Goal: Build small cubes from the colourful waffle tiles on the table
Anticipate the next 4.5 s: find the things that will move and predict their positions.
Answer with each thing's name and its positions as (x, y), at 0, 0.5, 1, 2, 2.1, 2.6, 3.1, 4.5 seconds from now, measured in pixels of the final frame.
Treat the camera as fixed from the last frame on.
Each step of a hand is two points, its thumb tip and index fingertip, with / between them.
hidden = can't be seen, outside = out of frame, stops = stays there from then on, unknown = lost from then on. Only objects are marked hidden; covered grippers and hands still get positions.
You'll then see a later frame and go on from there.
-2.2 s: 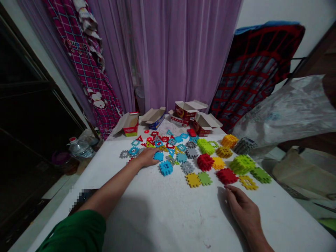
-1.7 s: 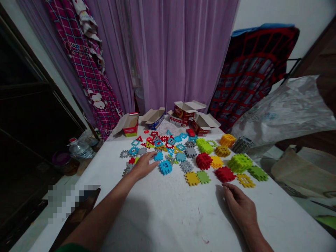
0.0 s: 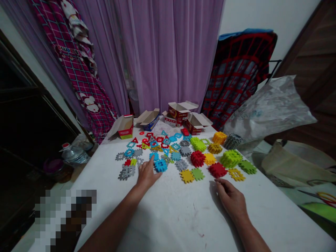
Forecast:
stack of blue waffle tiles: (160, 165) (159, 170) (170, 169) (170, 167) (173, 166) (173, 168) (170, 167) (170, 167)
grey window waffle tile: (124, 175) (124, 175) (124, 175) (124, 175) (124, 175) (124, 175) hidden (151, 175)
left hand: (159, 172)/(154, 155) (158, 177)/(154, 157) (169, 176)/(166, 156) (171, 168)/(173, 163) (174, 167)/(177, 162) (173, 166)/(176, 164) (133, 177)/(128, 168) (149, 181)/(148, 173)

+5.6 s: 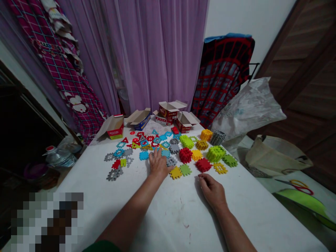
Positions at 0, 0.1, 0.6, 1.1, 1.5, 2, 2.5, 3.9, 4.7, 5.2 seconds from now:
grey window waffle tile: (114, 174) (114, 174) (114, 174) (114, 174) (120, 170) (125, 166) (127, 160) (134, 171) (141, 168) (138, 170)
small red waffle tile: (116, 165) (116, 165) (116, 165) (116, 165) (117, 164) (121, 158) stops
small lime green tile: (123, 162) (123, 162) (123, 162) (123, 162) (123, 163) (128, 155) stops
left hand: (174, 165)/(167, 163) (172, 164)/(166, 161) (168, 160)/(175, 160) (152, 157)/(158, 154) (124, 168)/(115, 160) (120, 166)/(119, 155) (129, 165)/(128, 158) (139, 174)/(133, 173) (140, 174)/(139, 167) (130, 170)/(140, 160)

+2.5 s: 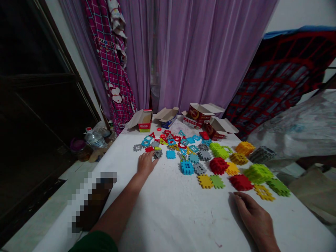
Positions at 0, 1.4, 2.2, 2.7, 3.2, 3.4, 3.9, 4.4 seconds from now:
grey window waffle tile: (157, 154) (163, 166) (168, 165) (165, 166) (167, 166) stops
left hand: (156, 159)/(155, 151) (165, 170)/(159, 167) (166, 171)/(165, 163) (157, 164)/(167, 157) (166, 171)/(170, 164) (158, 169)/(169, 161) (168, 170)/(169, 161) (138, 150)/(138, 146)

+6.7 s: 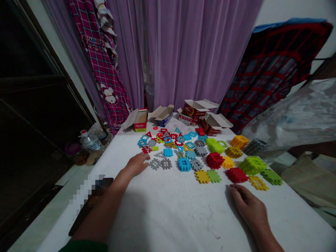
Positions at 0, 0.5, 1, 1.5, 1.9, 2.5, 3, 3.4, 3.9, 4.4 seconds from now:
grey window waffle tile: (155, 164) (155, 164) (157, 161) (185, 158) (199, 162) (197, 162) stops
left hand: (148, 163)/(151, 160) (150, 167)/(156, 160) (154, 166)/(154, 159) (187, 163)/(182, 155) (200, 166)/(192, 159) (199, 168)/(191, 160) (179, 154)/(176, 151) (165, 167)/(163, 155) (168, 167)/(168, 158) (170, 167)/(168, 161)

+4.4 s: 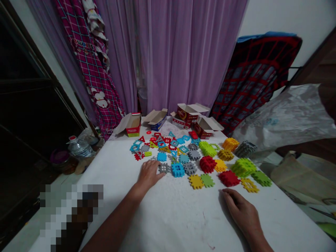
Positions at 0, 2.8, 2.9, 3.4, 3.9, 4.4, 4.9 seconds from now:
left hand: (163, 173)/(161, 167) (150, 150)/(152, 149) (151, 153)/(153, 154) (155, 151)/(156, 148) (156, 159)/(154, 152) (160, 153)/(155, 149) (162, 155)/(157, 149)

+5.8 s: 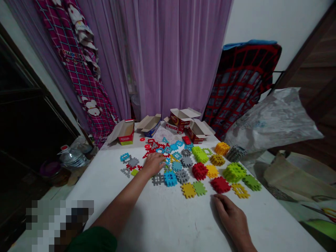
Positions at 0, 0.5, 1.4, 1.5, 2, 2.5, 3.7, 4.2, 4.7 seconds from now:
light blue window waffle tile: hidden hidden hidden hidden (167, 153) (163, 153) (153, 148) (168, 158) (169, 156)
left hand: (163, 164)/(166, 159) (162, 159)/(166, 157) (159, 155)/(162, 155) (165, 156)/(168, 156) (158, 155)/(162, 157) (163, 158)/(160, 156) (149, 147)/(150, 148) (164, 157)/(164, 157) (168, 161)/(166, 155)

